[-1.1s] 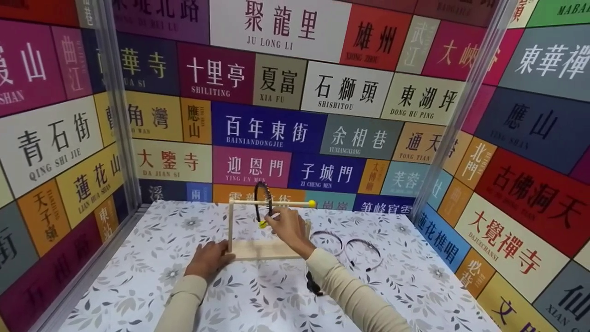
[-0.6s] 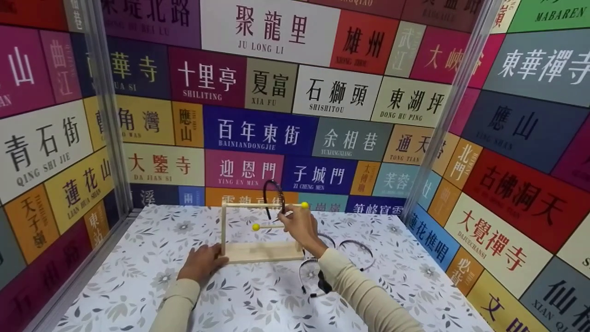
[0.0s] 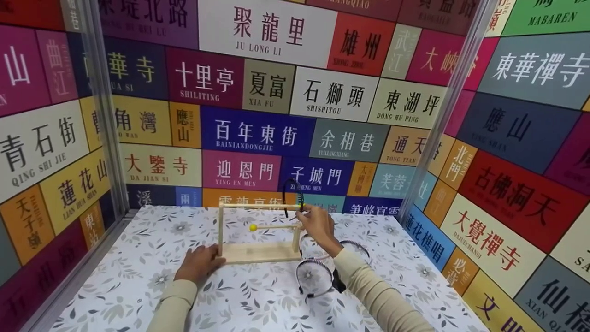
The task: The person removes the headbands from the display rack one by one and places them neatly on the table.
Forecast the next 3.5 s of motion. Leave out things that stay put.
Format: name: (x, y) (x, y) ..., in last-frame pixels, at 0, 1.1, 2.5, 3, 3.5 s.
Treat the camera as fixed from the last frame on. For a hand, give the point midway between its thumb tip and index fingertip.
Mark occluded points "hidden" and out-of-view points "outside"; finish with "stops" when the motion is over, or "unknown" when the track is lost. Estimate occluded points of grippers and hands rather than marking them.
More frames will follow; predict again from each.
black toothed headband: (293, 196) (318, 199) (352, 268) (357, 284) (354, 289)
right hand: (301, 206) (329, 208) (375, 271) (380, 289) (379, 291)

